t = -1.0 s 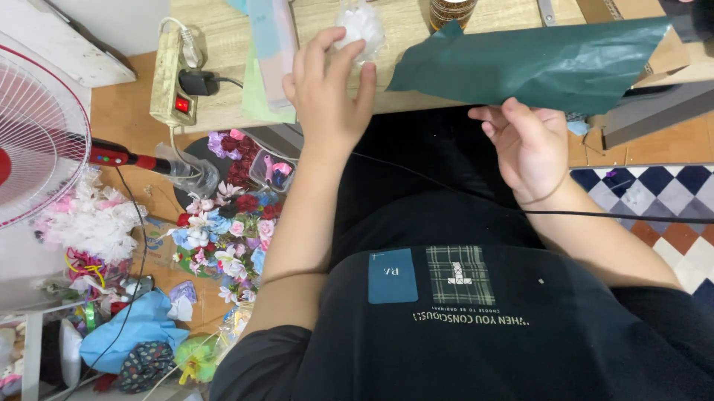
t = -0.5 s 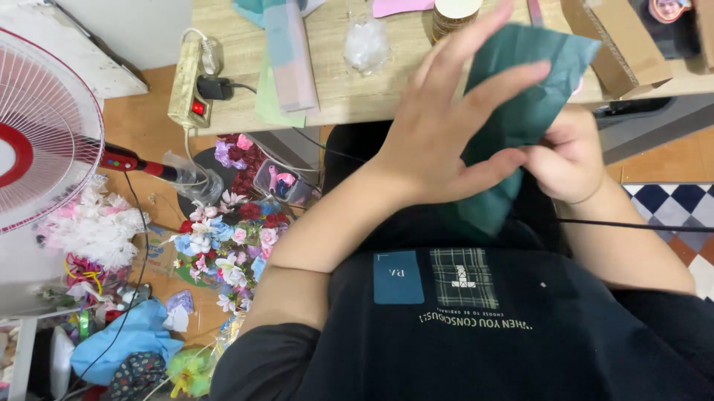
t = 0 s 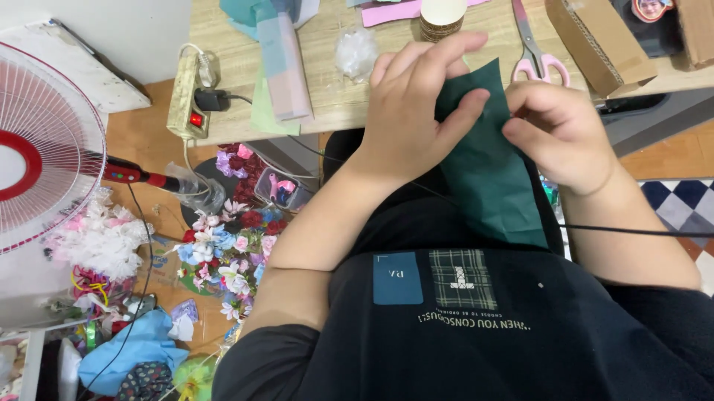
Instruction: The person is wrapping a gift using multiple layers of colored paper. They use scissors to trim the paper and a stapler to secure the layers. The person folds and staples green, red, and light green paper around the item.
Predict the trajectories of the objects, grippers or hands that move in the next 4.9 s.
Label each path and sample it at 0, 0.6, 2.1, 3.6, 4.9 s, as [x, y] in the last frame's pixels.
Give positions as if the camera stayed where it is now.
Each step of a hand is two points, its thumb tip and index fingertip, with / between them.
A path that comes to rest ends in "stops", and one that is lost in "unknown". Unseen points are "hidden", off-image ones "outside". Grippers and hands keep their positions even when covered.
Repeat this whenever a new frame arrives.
two-sided dark green and light green paper sheet: [489, 156] [495, 124] [487, 104] [472, 109] [464, 110]
left hand: [483, 92]/[479, 44] [480, 105]/[460, 103] [469, 113]/[467, 109] [429, 83]/[435, 114] [343, 60]/[348, 62]
right hand: [502, 120]/[500, 128] [503, 108]/[492, 107] [489, 111]/[487, 118] [485, 107]/[493, 127] [476, 91]/[477, 97]

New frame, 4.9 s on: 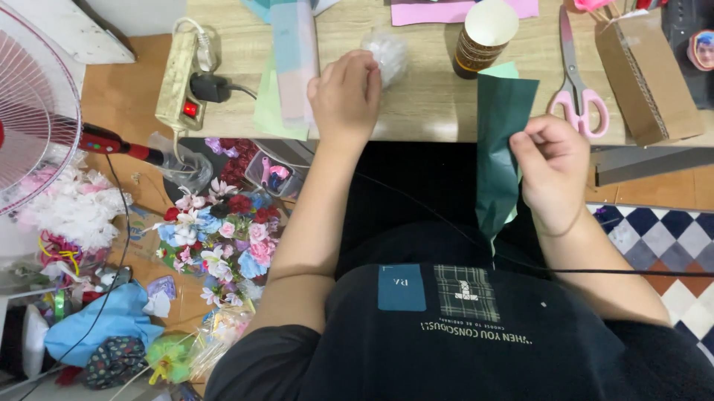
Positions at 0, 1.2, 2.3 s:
two-sided dark green and light green paper sheet: [500, 150] [471, 145] [446, 73]
left hand: [372, 71]/[377, 74] [418, 137]/[432, 119] [362, 39]/[390, 12]
right hand: [516, 132]/[518, 140] [500, 177]/[488, 147] [654, 5]/outside

